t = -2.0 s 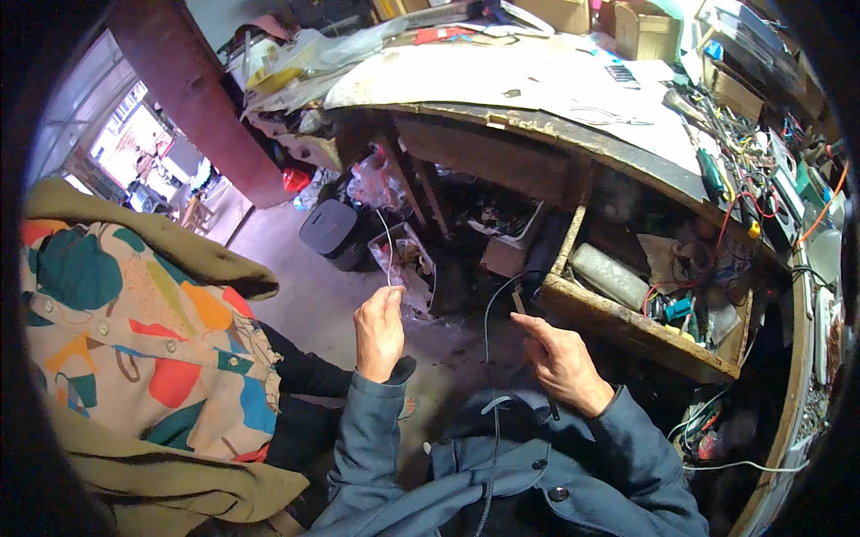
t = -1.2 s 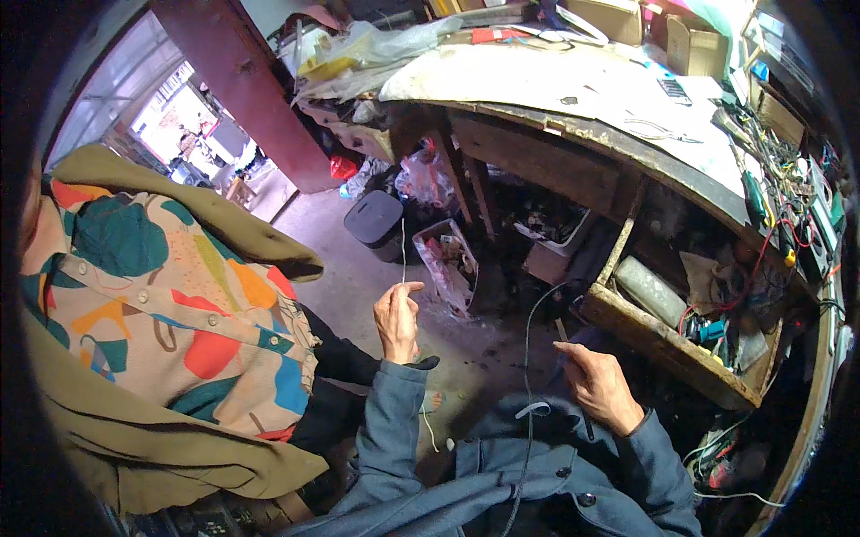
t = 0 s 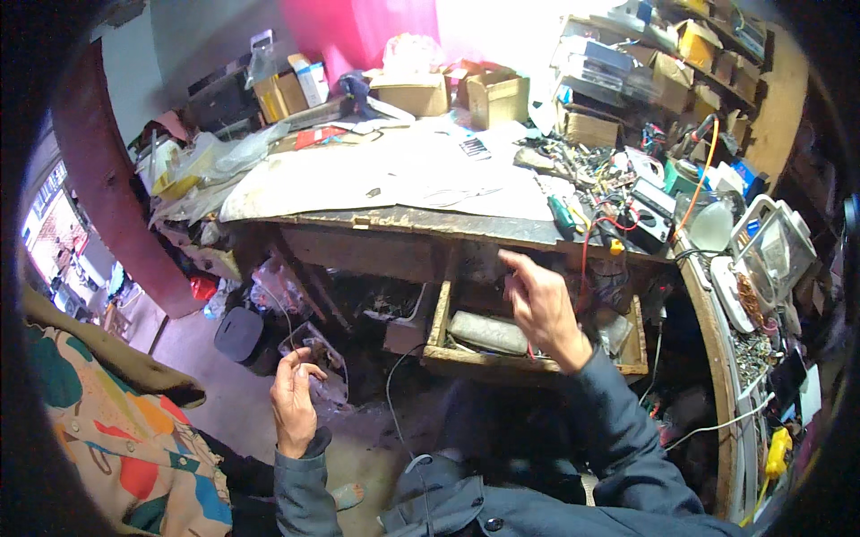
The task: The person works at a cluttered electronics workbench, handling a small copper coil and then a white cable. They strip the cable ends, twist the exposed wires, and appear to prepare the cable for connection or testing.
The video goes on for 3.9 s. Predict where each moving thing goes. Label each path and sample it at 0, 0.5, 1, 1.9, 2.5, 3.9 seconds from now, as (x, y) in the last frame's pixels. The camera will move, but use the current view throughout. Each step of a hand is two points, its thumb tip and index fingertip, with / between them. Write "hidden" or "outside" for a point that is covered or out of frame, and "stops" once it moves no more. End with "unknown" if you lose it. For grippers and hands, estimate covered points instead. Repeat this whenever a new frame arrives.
white cable: (290, 338) (298, 375) (358, 359) (392, 394) (360, 340) (354, 362)
left hand: (303, 367)/(310, 355) (372, 372)/(378, 362) (436, 388)/(439, 373) (274, 335)/(289, 325) (396, 362)/(399, 354) (415, 379)/(415, 370)
right hand: (507, 283)/(501, 259) (503, 220)/(500, 207) (453, 382)/(448, 372) (477, 415)/(473, 406) (438, 400)/(440, 393) (466, 388)/(465, 381)

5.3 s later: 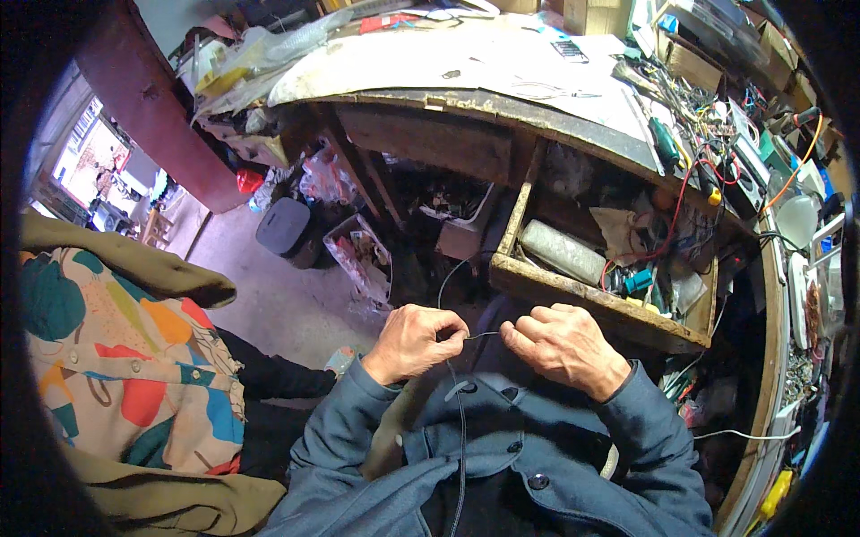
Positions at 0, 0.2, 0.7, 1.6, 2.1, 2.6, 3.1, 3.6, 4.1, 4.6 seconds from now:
white cable: (470, 337) (470, 342) (469, 346) (457, 328) (438, 296) (440, 283) (433, 281) (437, 299) (440, 304) (429, 296)
left hand: (462, 337)/(461, 331) (459, 340)/(461, 339) (458, 352)/(460, 347) (457, 334)/(450, 328) (433, 290)/(431, 282) (443, 285)/(442, 274) (446, 292)/(439, 281) (437, 302)/(437, 293) (435, 307)/(427, 303) (338, 266)/(331, 267)
right hand: (522, 347)/(510, 329) (520, 349)/(508, 330) (509, 354)/(506, 339) (477, 348)/(483, 341) (461, 326)/(467, 321) (471, 320)/(478, 315) (475, 322)/(477, 314) (470, 325)/(477, 319) (462, 323)/(469, 317) (462, 323)/(468, 321)

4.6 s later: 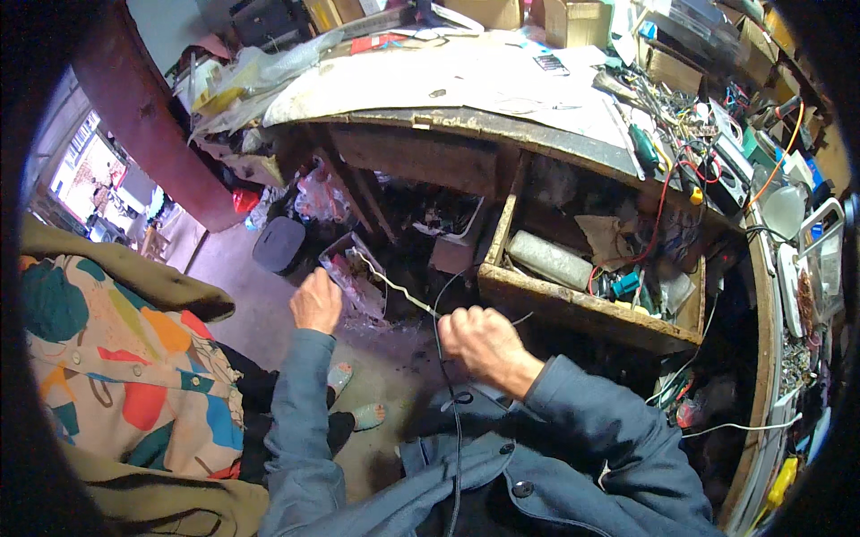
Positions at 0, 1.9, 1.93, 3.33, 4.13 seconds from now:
white cable: (422, 306) (383, 274) (383, 273) (395, 248) (367, 193)
left hand: (334, 280)/(327, 281) (421, 308)/(431, 303) (422, 309)/(432, 304) (390, 301)/(399, 300) (428, 280)/(439, 281)
right hand: (455, 332)/(461, 330) (448, 322)/(447, 333) (448, 322)/(447, 334) (449, 320)/(445, 335) (470, 306)/(476, 297)

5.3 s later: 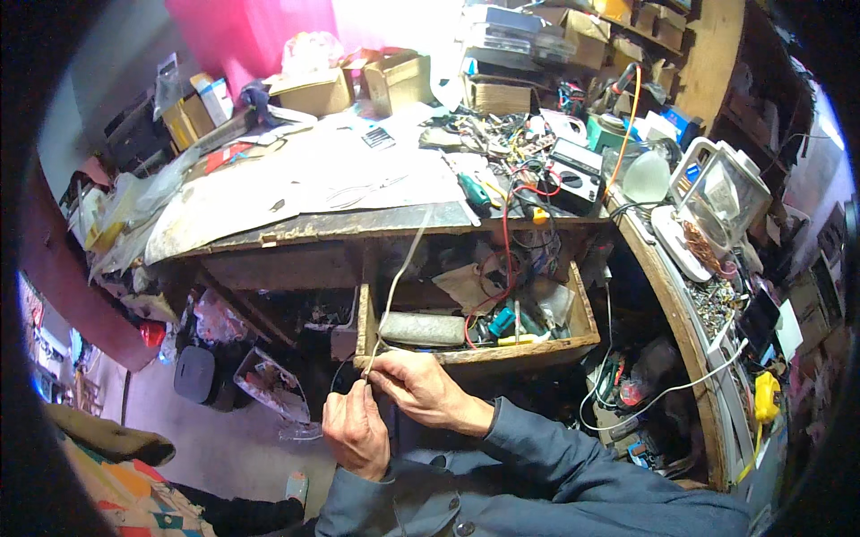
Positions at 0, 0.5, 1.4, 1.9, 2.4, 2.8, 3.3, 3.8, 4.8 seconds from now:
white cable: (396, 279) (371, 295) (412, 292) (327, 309) (481, 367) (395, 352) (435, 325) (457, 302) (451, 299)
left hand: (365, 390)/(361, 381) (364, 394)/(364, 381) (362, 393)/(373, 407) (291, 393)/(301, 398) (356, 403)/(351, 406) (330, 382)/(323, 380) (345, 349)/(346, 347) (376, 320)/(376, 318) (376, 322)/(377, 319)
right hand: (372, 377)/(373, 373) (371, 379)/(377, 375) (379, 394)/(381, 388) (407, 414)/(399, 406) (409, 402)/(394, 376) (418, 360)/(418, 351) (495, 316)/(493, 304) (550, 298)/(556, 299) (540, 306)/(539, 303)

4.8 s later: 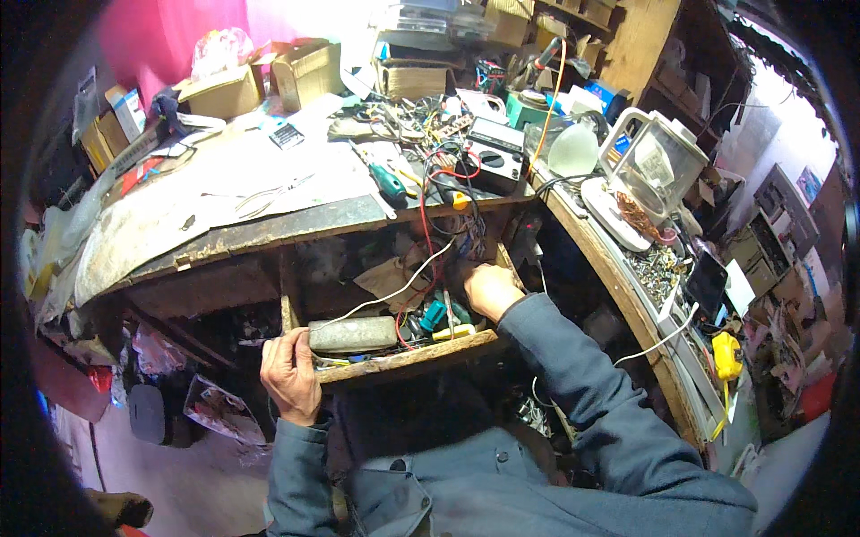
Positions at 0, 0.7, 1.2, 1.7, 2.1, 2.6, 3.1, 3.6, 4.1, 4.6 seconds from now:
white cable: (379, 299) (346, 343) (360, 348) (356, 352) (340, 350) (324, 360) (303, 368) (299, 370) stops
metal tweezers: hidden hidden (492, 312) (418, 335) (343, 356) (339, 355) (315, 355) (307, 362) stops
left hand: (306, 335)/(306, 331) (337, 356)/(339, 338) (291, 368)/(289, 362) (284, 378)/(281, 373) stops
right hand: (474, 293)/(473, 289) (491, 270)/(497, 256) (501, 297)/(506, 297) (437, 339)/(420, 323) (360, 353)/(349, 339) (352, 356)/(347, 345) (337, 350)/(325, 345) (329, 360)/(326, 354) stops

